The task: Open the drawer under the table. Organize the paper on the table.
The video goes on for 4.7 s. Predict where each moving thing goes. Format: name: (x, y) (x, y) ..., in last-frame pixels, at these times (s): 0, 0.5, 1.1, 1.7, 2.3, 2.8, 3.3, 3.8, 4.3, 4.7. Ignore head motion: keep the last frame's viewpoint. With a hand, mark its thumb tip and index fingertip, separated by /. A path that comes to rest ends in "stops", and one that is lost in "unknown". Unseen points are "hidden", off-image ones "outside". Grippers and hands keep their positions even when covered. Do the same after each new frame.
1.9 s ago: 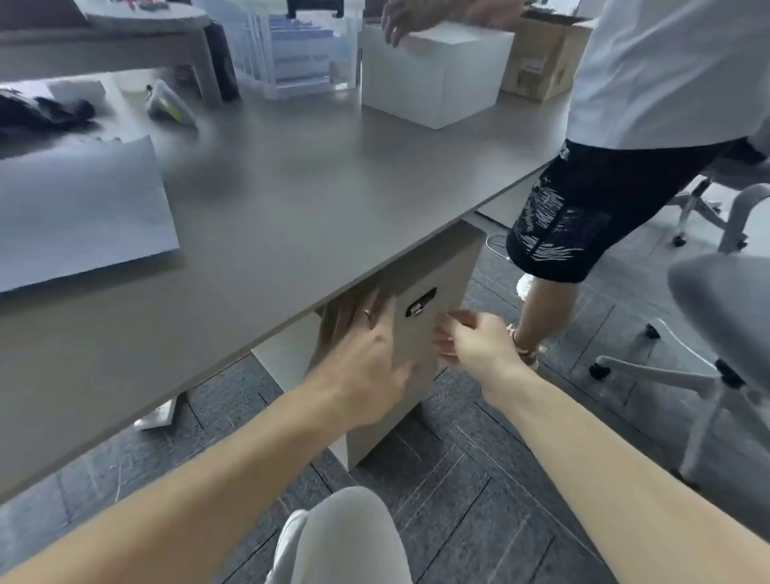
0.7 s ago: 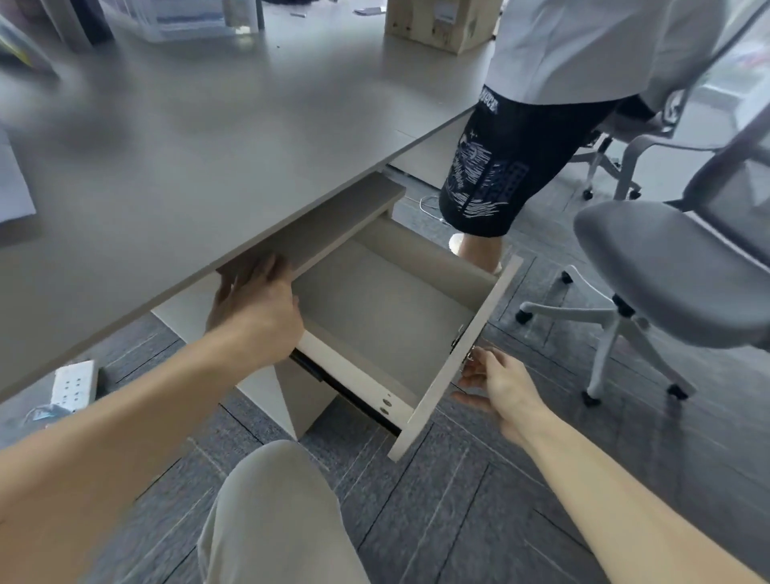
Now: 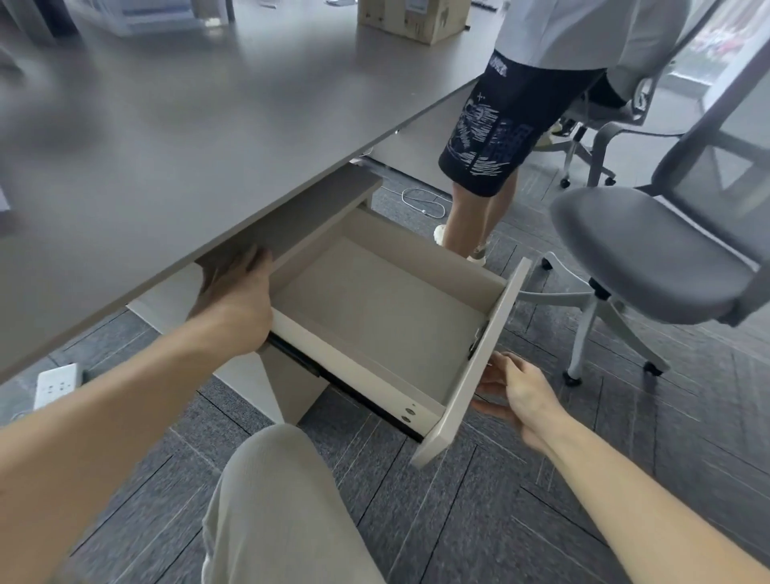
beige drawer: (391, 323) (276, 310) stops
stack of white paper: (4, 200) (4, 200) outside outside outside hidden hidden hidden hidden hidden
left hand: (247, 306)/(261, 248) outside outside outside outside unknown
right hand: (494, 356)/(477, 367) (350, 139)/(327, 128) outside outside outside unknown

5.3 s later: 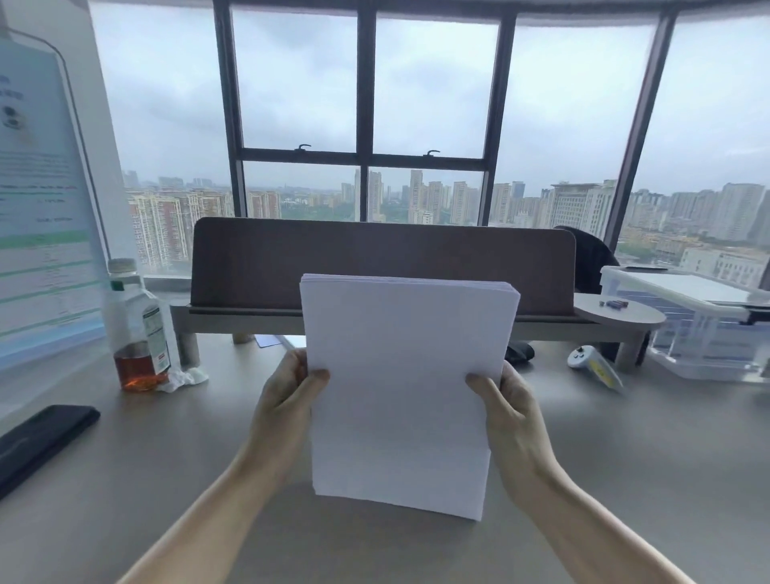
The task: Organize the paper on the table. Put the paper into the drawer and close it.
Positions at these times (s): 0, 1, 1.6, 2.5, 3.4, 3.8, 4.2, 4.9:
stack of white paper: (405, 391) (398, 391) (459, 333) hidden outside outside outside outside
left hand: (317, 378)/(333, 362) (324, 404)/(333, 399) (371, 365)/(392, 347) unknown
right hand: (472, 381)/(457, 369) (463, 413)/(452, 391) (528, 378)/(523, 362) unknown

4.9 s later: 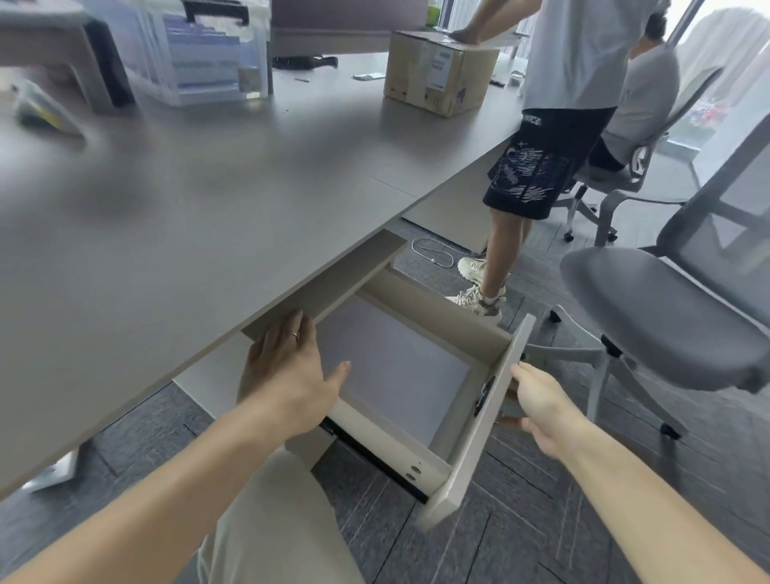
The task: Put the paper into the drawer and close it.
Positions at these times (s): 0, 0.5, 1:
beige drawer: (415, 385) (366, 340) (334, 307)
left hand: (346, 353)/(302, 306) (337, 337)/(305, 305) (317, 345)/(302, 302)
right hand: (516, 372)/(500, 376) (415, 322)/(396, 308) (366, 305)/(351, 286)

